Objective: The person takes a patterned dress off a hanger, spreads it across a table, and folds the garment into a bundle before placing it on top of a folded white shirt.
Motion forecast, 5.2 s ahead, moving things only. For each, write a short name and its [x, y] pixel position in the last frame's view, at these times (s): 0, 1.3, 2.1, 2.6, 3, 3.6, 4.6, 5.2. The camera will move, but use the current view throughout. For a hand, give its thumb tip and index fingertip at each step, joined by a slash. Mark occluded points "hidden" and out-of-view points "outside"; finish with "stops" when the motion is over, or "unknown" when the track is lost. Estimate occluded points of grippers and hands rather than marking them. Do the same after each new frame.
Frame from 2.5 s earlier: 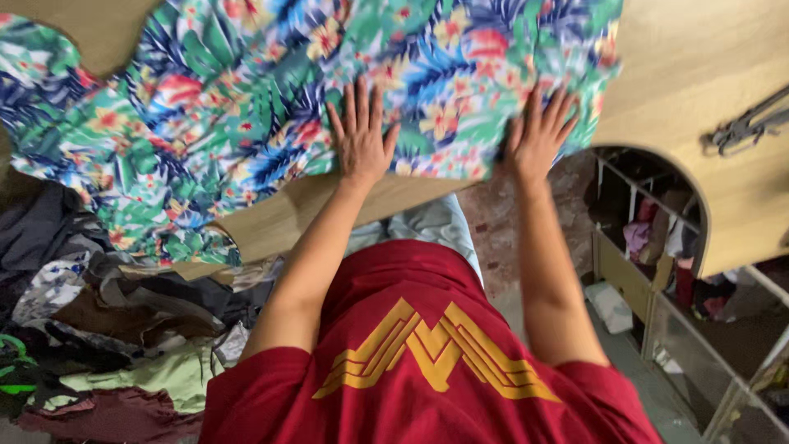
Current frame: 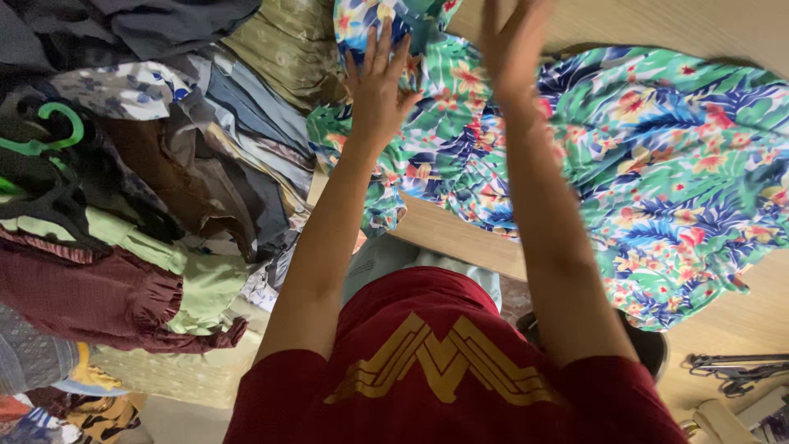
green and blue floral dress: [579, 154] [557, 155] [558, 174] [558, 176] [561, 172] [555, 171] [557, 187] [628, 203]
left hand: [421, 88]/[407, 39] [328, 171]/[326, 168] [375, 210]/[359, 200] [377, 217]/[356, 201] [321, 219]/[312, 216] [343, 195]/[324, 190] [521, 242]/[535, 235] [578, 235]/[577, 228]
right hand: [481, 29]/outside [377, 222]/[368, 205] [389, 200]/[389, 189] [382, 197]/[376, 188] [400, 200]/[387, 190] [410, 225]/[408, 214] [606, 300]/[603, 303] [707, 309]/[703, 309]

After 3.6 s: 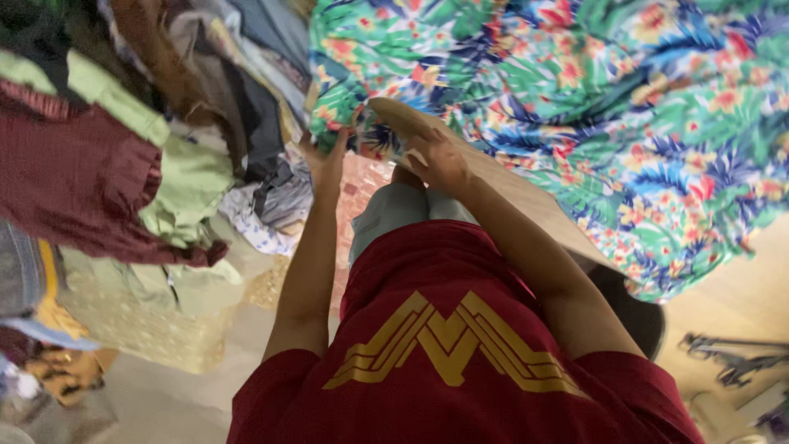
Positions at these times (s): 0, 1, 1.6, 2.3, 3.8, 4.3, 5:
green and blue floral dress: [567, 99] [569, 129] [648, 138] [623, 121] [618, 90] [621, 94] [617, 84]
left hand: [343, 134]/[324, 129] [529, 189]/[545, 179] [593, 177]/[592, 170] [573, 150]/[586, 122] [384, 61]/[376, 56] [365, 37]/[362, 43] [422, 90]/[427, 76]
right hand: [410, 158]/[408, 146] [625, 276]/[622, 281] [740, 282]/[737, 283] [729, 205]/[755, 207] [538, 94]/[546, 92] [555, 87]/[561, 80] [457, 8]/outside

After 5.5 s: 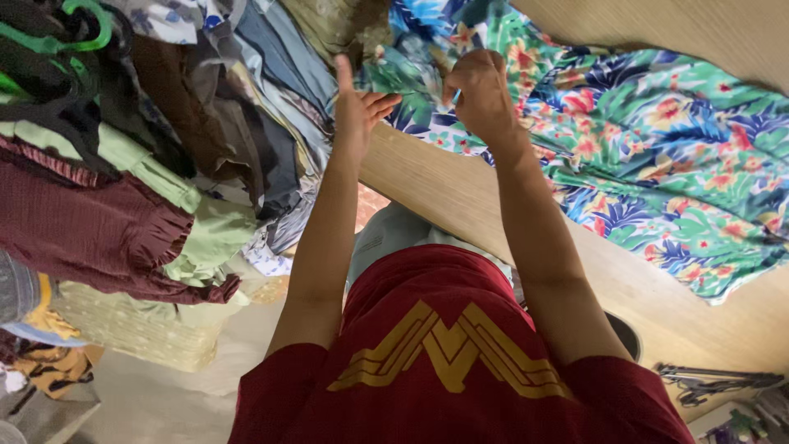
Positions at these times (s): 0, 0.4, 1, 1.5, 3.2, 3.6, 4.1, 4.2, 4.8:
green and blue floral dress: [579, 136] [577, 144] [587, 145] [578, 137] [629, 183] [633, 190] [607, 186] [616, 187] [629, 194]
left hand: [346, 73]/[367, 90] [365, 98]/[379, 85] [354, 86]/[370, 80] [363, 90]/[361, 97] [662, 127]/[722, 93] [647, 136]/[665, 122] [575, 189]/[594, 184] [583, 195]/[604, 189] [601, 214]/[617, 209]
right hand: [453, 96]/[443, 100] [403, 59]/[416, 36] [424, 55]/[448, 15] [455, 122]/[444, 106] unknown

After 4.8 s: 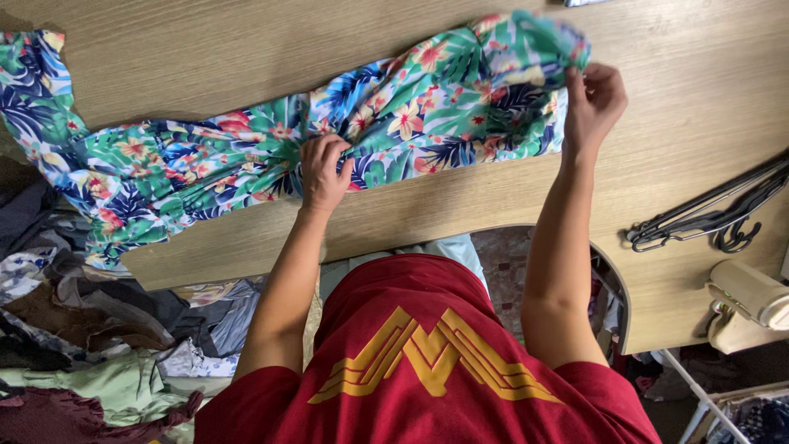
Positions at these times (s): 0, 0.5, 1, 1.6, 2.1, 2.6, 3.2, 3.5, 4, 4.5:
green and blue floral dress: [320, 136] [323, 137] [316, 140] [308, 143] [293, 156] [286, 138] [249, 139] [221, 141] [215, 152] [234, 144]
left hand: [352, 159]/[347, 146] [352, 160]/[346, 147] [372, 140]/[367, 104] [413, 151]/[402, 96] [396, 140]/[388, 106] [173, 173]/[154, 169] [101, 141]/[82, 137] [83, 173]/[89, 172] [124, 196]/[116, 195] [111, 192]/[102, 192]
right hand: [570, 68]/[575, 70] [614, 77]/[625, 82] [574, 94]/[582, 88] [598, 60]/[603, 69] [442, 90]/[457, 51] [241, 136]/[227, 119] [188, 111]/[173, 98] [190, 139]/[182, 135] [112, 136]/[95, 102] [216, 175]/[214, 147]

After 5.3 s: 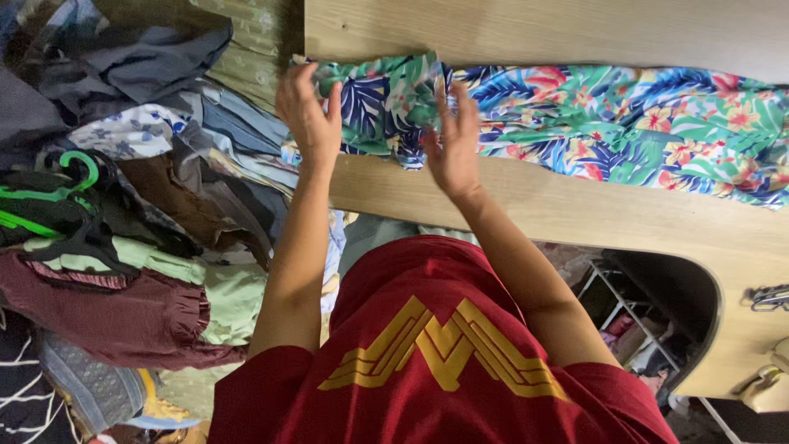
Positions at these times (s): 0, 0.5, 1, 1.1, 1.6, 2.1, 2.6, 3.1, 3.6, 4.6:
green and blue floral dress: [524, 117] [527, 115] [525, 116] [528, 117] [542, 132] [591, 138] [550, 106] [592, 106] [508, 107] [470, 97]
left hand: [341, 85]/[321, 72] [388, 142]/[386, 121] [395, 159]/[388, 118] [392, 146]/[379, 110] [382, 134]/[378, 95] [398, 115]/[387, 83] [648, 154]/[671, 114] [748, 134]/[732, 106] [535, 111]/[538, 123] [472, 101]/[462, 87]
right hand: [428, 129]/[435, 93] [405, 143]/[413, 102] [409, 133]/[410, 125] [409, 140]/[411, 134] [389, 125]/[396, 87] [535, 152]/[555, 130] [753, 176]/[740, 174] [788, 157]/outside [615, 157]/[635, 119] [605, 102]/[636, 87]

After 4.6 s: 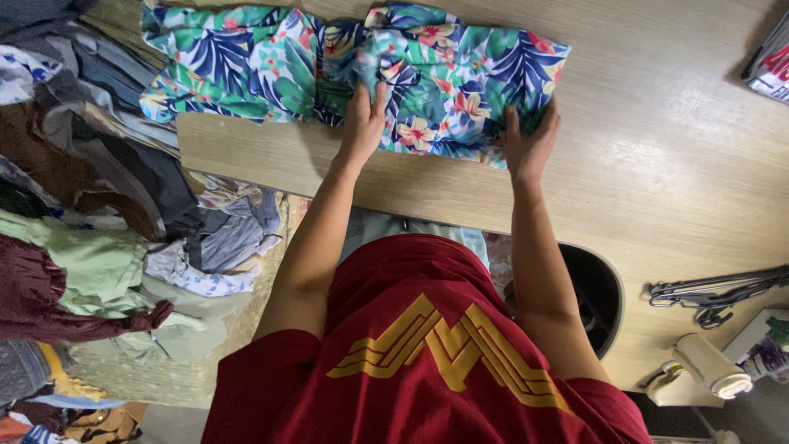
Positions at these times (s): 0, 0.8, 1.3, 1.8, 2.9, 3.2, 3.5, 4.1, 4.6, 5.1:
green and blue floral dress: [388, 84] [410, 92] [376, 96] [317, 102] [407, 86] [410, 92] [407, 81] [404, 93] [402, 85] [407, 89]
left hand: [386, 88]/[378, 70] [419, 103]/[422, 77] [439, 165]/[447, 103] [270, 127]/[274, 104] [355, 58]/[339, 41] [379, 33]/[369, 26] [350, 30]/[342, 24] [344, 12]/[330, 20] [332, 5]/[335, 8] outside
right hand: [517, 112]/[545, 101] [492, 138]/[497, 89] [456, 126]/[468, 76] [396, 99]/[411, 63] [415, 181]/[403, 162] [456, 88]/[465, 76] [457, 67]/[457, 68] [478, 12]/[474, 14] [454, 17]/[449, 24] [452, 22]/[446, 26]

